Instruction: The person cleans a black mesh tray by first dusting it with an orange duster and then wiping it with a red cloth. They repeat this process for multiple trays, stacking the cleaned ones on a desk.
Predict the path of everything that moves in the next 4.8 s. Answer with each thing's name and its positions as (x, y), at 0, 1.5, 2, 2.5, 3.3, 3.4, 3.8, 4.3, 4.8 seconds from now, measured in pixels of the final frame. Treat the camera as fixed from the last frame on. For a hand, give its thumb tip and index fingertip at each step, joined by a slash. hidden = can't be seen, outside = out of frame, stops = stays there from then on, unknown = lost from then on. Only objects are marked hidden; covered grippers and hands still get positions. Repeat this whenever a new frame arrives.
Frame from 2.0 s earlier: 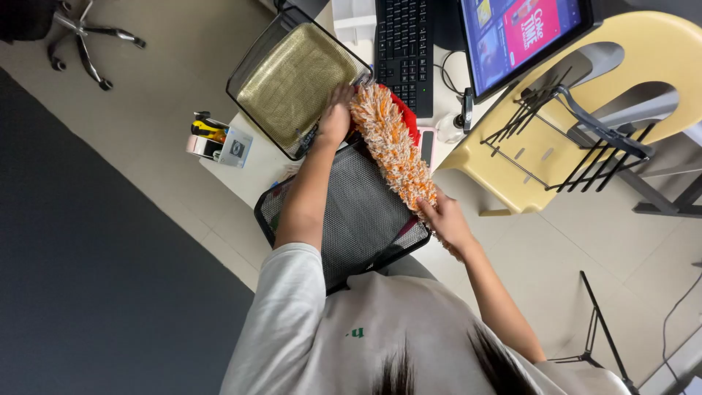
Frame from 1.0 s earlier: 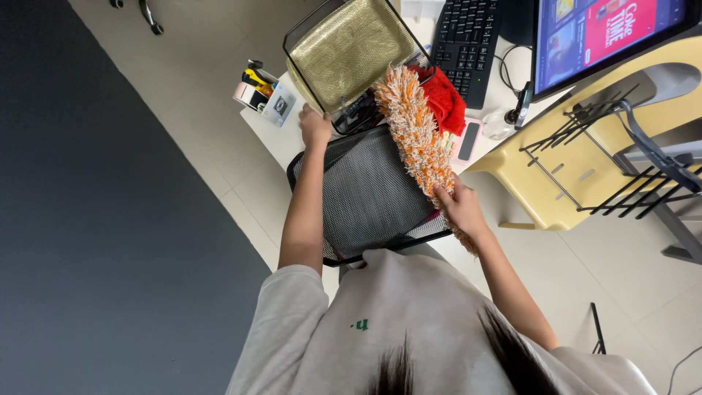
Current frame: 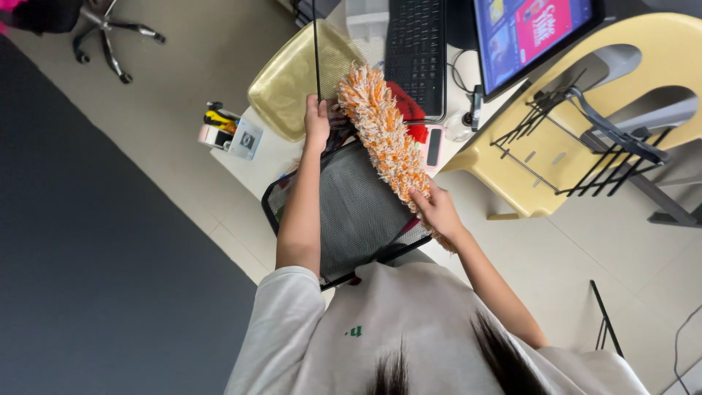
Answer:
orange and white fluffy duster: (387, 139) (403, 138) (373, 163) (380, 174) (369, 186) (362, 185) (335, 200) (331, 191) (329, 209)
black mesh tray: (378, 53) (396, 79) stops
black mesh tray: (349, 208) (349, 208) (378, 193) (378, 178) (352, 188) (344, 192) (296, 219) (314, 261) (299, 288)
left hand: (323, 101)/(319, 94) (307, 145)/(296, 136) (315, 219)/(305, 217) (314, 206)/(307, 207) (304, 201)/(307, 196) (291, 208)/(299, 201) (257, 256)/(242, 238) (296, 307)/(284, 289) (288, 330)/(274, 314)
right hand: (412, 191)/(414, 181) (425, 192)/(427, 177) (404, 204)/(405, 186) (398, 214)/(404, 203) (382, 239)/(391, 225) (378, 245)/(385, 228) (404, 247)/(392, 226) (387, 224)/(375, 210) (389, 219)/(372, 212)

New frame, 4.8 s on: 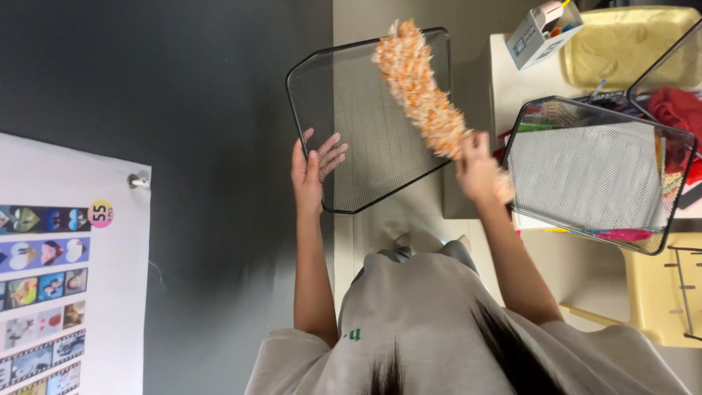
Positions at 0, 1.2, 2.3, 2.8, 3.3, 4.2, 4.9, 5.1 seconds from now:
orange and white fluffy duster: (428, 101) (400, 146) (359, 119) (454, 41) (421, 53) (434, 65) (386, 99) (358, 128)
black mesh tray: (371, 118) (336, 79) (350, 92) (352, 88) (359, 103) (374, 170) (362, 118) (359, 123)
left hand: (313, 149)/(312, 129) (294, 143)/(279, 122) (298, 150)/(291, 135) (280, 142)/(280, 125) (282, 155)/(285, 145) (330, 115)/(335, 117) (301, 116)/(308, 114) (298, 123)/(303, 123)
right hand: (459, 158)/(457, 137) (435, 200)/(438, 185) (405, 182)/(409, 169) (473, 111)/(480, 90) (437, 115)/(441, 95) (417, 133)/(456, 91) (409, 165)/(412, 146) (399, 174)/(398, 157)

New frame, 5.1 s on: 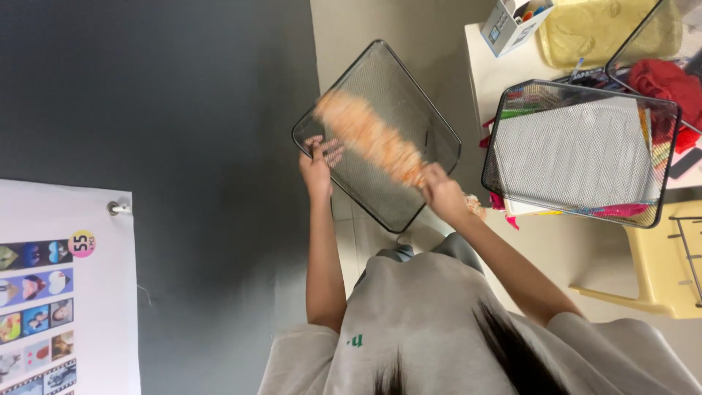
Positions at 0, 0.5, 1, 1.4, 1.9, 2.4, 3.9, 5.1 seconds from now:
orange and white fluffy duster: (378, 143) (431, 80) (385, 87) (324, 173) (388, 99) (441, 87) (603, 102) (681, 171)
black mesh tray: (377, 136) (378, 143) (383, 181) (377, 164) (362, 160) (371, 152) (681, 99) outside
left hand: (315, 140)/(320, 139) (311, 145)/(320, 141) (320, 148)/(315, 139) (320, 163)/(334, 149) (313, 160)/(322, 143) (316, 171)/(321, 151) (524, 107)/(541, 55) (622, 137)/(621, 131)
right hand: (423, 186)/(422, 170) (456, 146)/(463, 131) (425, 154)/(432, 130) (385, 214)/(382, 181) (410, 159)/(411, 151) (444, 145)/(445, 141) (557, 196)/(579, 187) (653, 223)/(654, 218)

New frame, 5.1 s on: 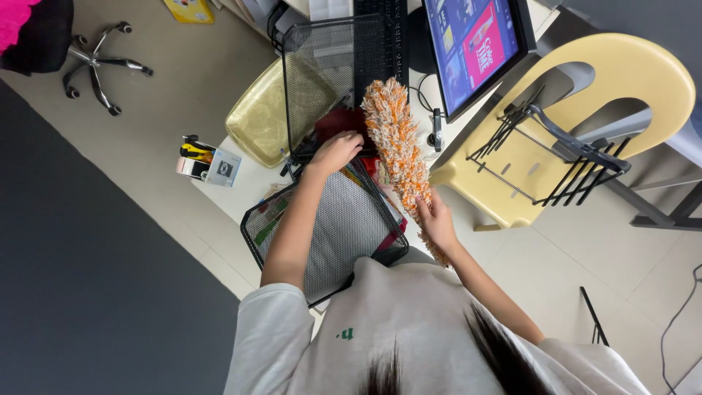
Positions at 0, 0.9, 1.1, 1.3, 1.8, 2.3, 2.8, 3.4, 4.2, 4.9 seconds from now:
orange and white fluffy duster: (398, 151) (298, 202) (298, 211) (301, 218) (219, 273) (204, 294) (233, 286) (260, 271) (288, 305) (222, 194)
black mesh tray: (342, 88) (308, 114) stops
black mesh tray: (326, 230) (312, 231) (312, 227) (311, 228) (267, 223) (200, 258) (190, 276) (177, 286) (155, 306) (198, 288)
left hand: (360, 150)/(357, 145) (260, 245)/(240, 243) (255, 249)/(239, 249) (254, 247)/(247, 250) (213, 251)/(212, 237) (160, 323)/(165, 299) (168, 343)/(166, 322) (165, 360)/(164, 337) (154, 376)/(152, 354) (176, 365)/(178, 342)
right hand: (418, 199)/(421, 190) (342, 228)/(338, 210) (339, 240)/(337, 221) (334, 252)/(336, 234) (284, 309)/(268, 291) (285, 295)/(259, 284) (305, 280)/(284, 273) (324, 273)/(303, 263) (340, 289)/(328, 286) (280, 217)/(273, 202)

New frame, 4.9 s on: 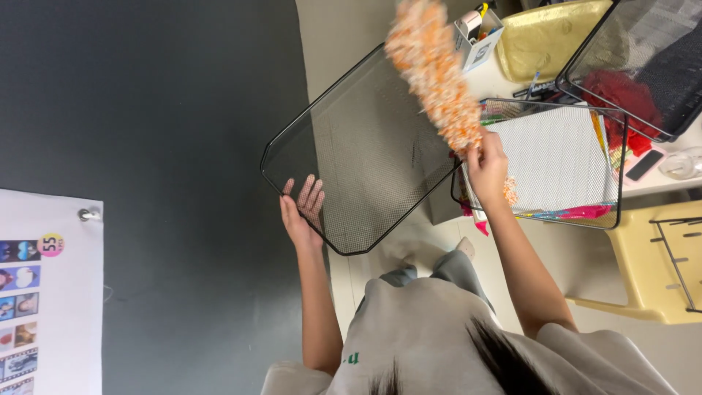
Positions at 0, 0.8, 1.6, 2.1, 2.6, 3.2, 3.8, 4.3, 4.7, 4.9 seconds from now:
orange and white fluffy duster: (442, 86) (356, 95) (396, 118) (436, 66) (423, 63) (431, 94) (362, 153) (626, 132) (646, 166) (650, 159)
black mesh tray: (362, 148) (344, 148) (335, 127) (363, 133) (352, 127) (341, 111) (380, 54) outside outside (692, 18)
left hand: (284, 196)/(293, 180) (360, 157)/(341, 132) (288, 147)/(303, 131) (294, 157)/(312, 151) (285, 159)/(303, 152) (274, 157)/(290, 150) (300, 126)/(303, 108) (575, 109)/(604, 93) (628, 79)/(644, 77) (619, 84)/(632, 81)
right hand: (472, 144)/(478, 127) (381, 187)/(396, 149) (416, 178)/(419, 162) (445, 132)/(451, 116) (436, 133)/(446, 115) (456, 154)/(460, 134) (424, 206)/(418, 185) (587, 185)/(594, 179) (616, 206)/(623, 199) (619, 203)/(622, 197)

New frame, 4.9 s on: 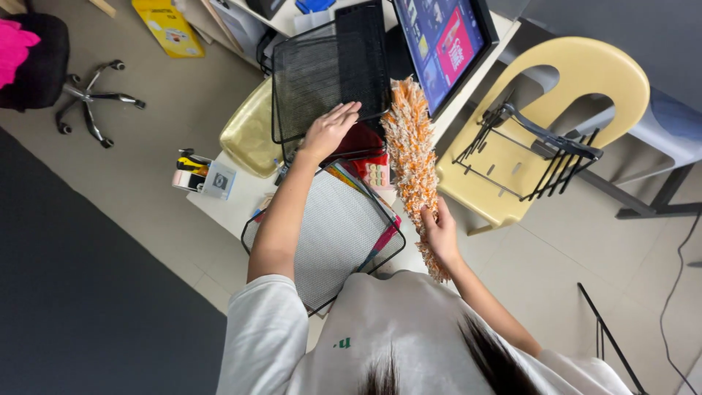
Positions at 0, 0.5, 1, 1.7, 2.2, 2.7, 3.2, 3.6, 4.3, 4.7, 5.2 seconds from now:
orange and white fluffy duster: (414, 159) (382, 165) (351, 178) (330, 188) (315, 198) (256, 314) (261, 324) (274, 246) (284, 355) (300, 317) (290, 248)
black mesh tray: (331, 72) (315, 88) (331, 160) stops
black mesh tray: (324, 236) (324, 236) (319, 229) (322, 242) (307, 265) (260, 282) (241, 301) (241, 314) (226, 319) (204, 363) (196, 358)
left hand: (350, 121)/(356, 112) (336, 142)/(349, 134) (317, 178)/(317, 175) (294, 278)/(283, 276) (269, 307)/(277, 290) (243, 333)/(247, 315) (240, 357)/(242, 336) (244, 362)/(248, 338) (245, 374)/(242, 356) outside/(224, 389) outside/(214, 383)
right hand: (424, 208)/(425, 196) (407, 215)/(407, 202) (386, 217)/(385, 203) (370, 216)/(370, 194) (357, 230)/(358, 207) (331, 304)/(306, 300) (339, 311)/(313, 306) (338, 271)/(322, 251) (361, 327)/(339, 325) (369, 303)/(351, 298) (350, 252)/(331, 242)

